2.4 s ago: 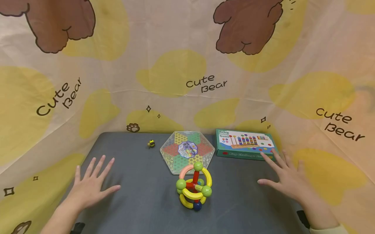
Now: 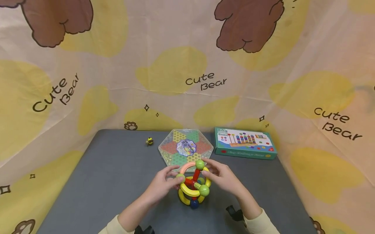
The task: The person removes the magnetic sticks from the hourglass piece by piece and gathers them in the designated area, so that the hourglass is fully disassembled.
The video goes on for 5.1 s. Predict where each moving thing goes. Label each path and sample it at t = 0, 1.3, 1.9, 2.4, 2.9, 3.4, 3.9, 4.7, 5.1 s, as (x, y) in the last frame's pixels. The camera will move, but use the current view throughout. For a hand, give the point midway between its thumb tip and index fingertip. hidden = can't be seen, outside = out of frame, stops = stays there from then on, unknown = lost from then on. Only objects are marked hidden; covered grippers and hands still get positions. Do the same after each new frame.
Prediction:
yellow curved magnetic stick: (189, 192) (184, 176) (184, 176) (184, 176) (185, 178) (185, 178) (185, 177) (186, 177) (177, 167)
green magnetic ball: (180, 178) (188, 163) (188, 163) (188, 163) stops
pink curved magnetic stick: (187, 166) (201, 163) (200, 163) (200, 162) (200, 162) (201, 161) stops
green magnetic ball: (200, 164) (210, 173) stops
left hand: (180, 171) (180, 167) (181, 171) (183, 171) (184, 172) (184, 172) (183, 171) (184, 171) (176, 163)
right hand: (200, 167) (213, 175) (199, 162) (186, 164) (186, 163) (187, 160) (191, 179) (189, 193) (189, 193)

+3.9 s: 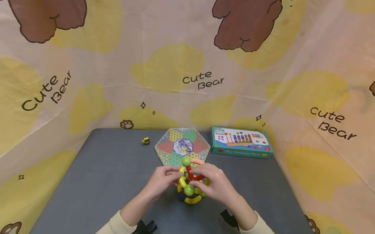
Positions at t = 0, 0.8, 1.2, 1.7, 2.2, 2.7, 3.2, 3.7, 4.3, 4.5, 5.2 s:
yellow curved magnetic stick: (182, 177) (182, 177) (173, 167) (162, 169) (144, 170) (131, 175) (124, 181) stops
left hand: (180, 171) (180, 171) (173, 163) (160, 164) (142, 167) (129, 171) (121, 177) (120, 172) (174, 179) (185, 181) (192, 183)
right hand: (187, 179) (185, 193) stops

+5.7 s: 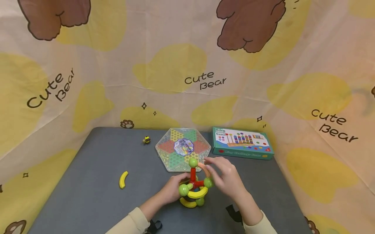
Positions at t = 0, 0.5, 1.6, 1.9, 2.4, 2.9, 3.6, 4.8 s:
green magnetic ball: (193, 162) (199, 165) (206, 167) (209, 171) (208, 180) (206, 180) (205, 180) (220, 159)
pink curved magnetic stick: (204, 169) (207, 176) (206, 182) (205, 186) (197, 189) (192, 187) stops
green magnetic ball: (208, 183) (203, 189) (194, 188) (191, 189) (182, 184) (179, 179) stops
left hand: (192, 183) (188, 184) (188, 186) (186, 184) (188, 182) (172, 176) (180, 174) (180, 175)
right hand: (203, 165) (199, 160) (201, 166) (204, 170) (202, 183) (199, 184) (198, 185) (215, 159)

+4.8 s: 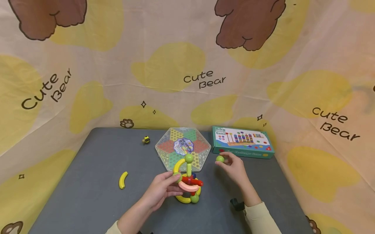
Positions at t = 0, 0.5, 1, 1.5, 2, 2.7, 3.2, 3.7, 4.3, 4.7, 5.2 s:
pink curved magnetic stick: (189, 187) (188, 188) (189, 188) (188, 189) (188, 190) (181, 188) (178, 183) (179, 178) stops
green magnetic ball: (178, 177) (178, 177) (178, 176) (178, 176) (178, 176) (177, 172) (181, 167) (185, 165) stops
right hand: (215, 159) (215, 156) (215, 156) (217, 156) (209, 155) (191, 161) (191, 162) (191, 163) (183, 165) stops

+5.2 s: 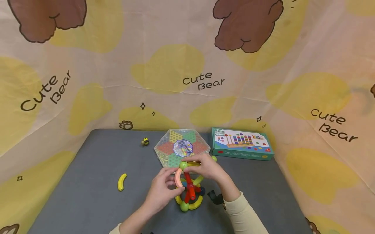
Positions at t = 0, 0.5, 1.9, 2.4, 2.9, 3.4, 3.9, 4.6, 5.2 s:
pink curved magnetic stick: (178, 178) (175, 178) (146, 180) (146, 181) (131, 175) (127, 180) stops
green magnetic ball: (184, 166) (184, 166) (184, 166) (184, 166) (185, 166) (185, 166) (185, 166) (187, 164) (193, 162)
left hand: (180, 178) (175, 178) (145, 183) (147, 182) (132, 177) (129, 181) (129, 182) (182, 189) (188, 189)
right hand: (180, 167) (181, 167) (181, 167) (181, 167) (182, 167) (182, 167) (182, 166) (183, 164) (190, 163)

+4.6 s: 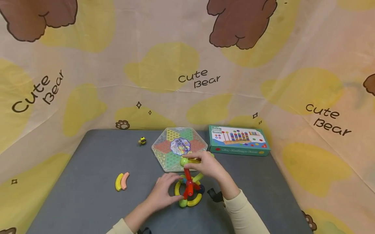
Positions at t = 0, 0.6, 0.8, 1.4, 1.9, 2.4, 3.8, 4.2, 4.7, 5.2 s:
green magnetic ball: (184, 162) (190, 160) (192, 161) (200, 162) (202, 163) (201, 164) (207, 152) (215, 151) (218, 155) (218, 157)
left hand: (180, 187) (186, 187) (184, 186) (179, 177) (182, 176) (194, 186) (194, 183) (194, 183) (194, 183) (191, 183)
right hand: (181, 162) (187, 161) (189, 161) (193, 162) (195, 163) (195, 163) (202, 149) (212, 150) (217, 155) (216, 157)

